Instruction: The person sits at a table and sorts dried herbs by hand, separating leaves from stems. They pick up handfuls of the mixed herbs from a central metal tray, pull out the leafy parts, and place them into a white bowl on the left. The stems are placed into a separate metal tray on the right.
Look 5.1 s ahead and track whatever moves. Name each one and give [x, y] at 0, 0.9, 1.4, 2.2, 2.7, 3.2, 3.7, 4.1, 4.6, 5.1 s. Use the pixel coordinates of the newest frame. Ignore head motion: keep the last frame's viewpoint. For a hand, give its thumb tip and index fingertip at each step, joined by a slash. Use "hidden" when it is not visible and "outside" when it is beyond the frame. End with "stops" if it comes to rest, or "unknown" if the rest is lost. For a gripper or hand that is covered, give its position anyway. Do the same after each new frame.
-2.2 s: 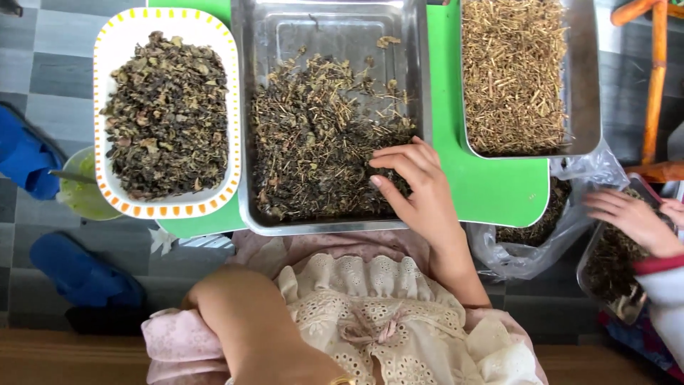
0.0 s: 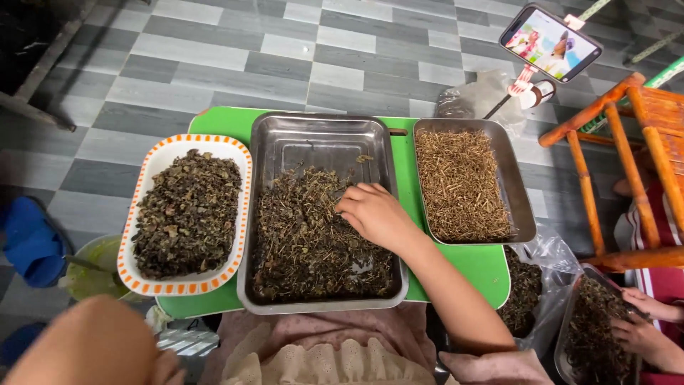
white bowl with orange-striped rim: [187, 214] [187, 214] [187, 214] [191, 178] [69, 221] [101, 277] [109, 264] [100, 273] stops
right hand: [343, 218]/[342, 217] [343, 196]/[343, 190] [349, 184]/[340, 173] [346, 189]/[338, 181] [344, 194]/[336, 187] [344, 196]/[336, 190] [345, 196]/[336, 190] [347, 185]/[342, 172] [361, 166]/[353, 166] [328, 194]/[338, 192]

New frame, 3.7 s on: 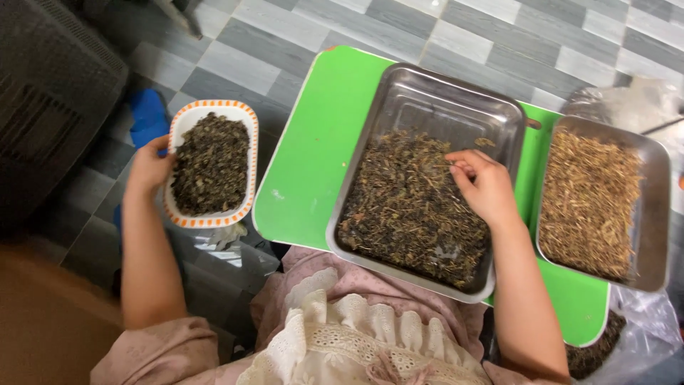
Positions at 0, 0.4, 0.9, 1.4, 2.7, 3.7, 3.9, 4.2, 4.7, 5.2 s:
thin dried herb sprig: hidden hidden hidden hidden [449, 148] [464, 145] [463, 142] [462, 140] [462, 145] [457, 156]
left hand: [172, 155]/[171, 137] [353, 137]/[373, 109] [443, 168]/[440, 164] [458, 147]/[462, 145] [438, 153]/[439, 151] [459, 152]/[460, 154] [460, 151]/[462, 152] [461, 145]/[460, 148] [458, 151]/[458, 153] [456, 163]/[458, 161]
right hand: [453, 169]/[447, 159] [458, 158]/[459, 143] [483, 143]/[472, 140] [439, 161]/[449, 162] [462, 149]/[461, 151] [465, 146]/[464, 154] [466, 146]/[464, 153] [478, 140]/[475, 146] [486, 144]/[485, 142] [459, 152]/[464, 152]

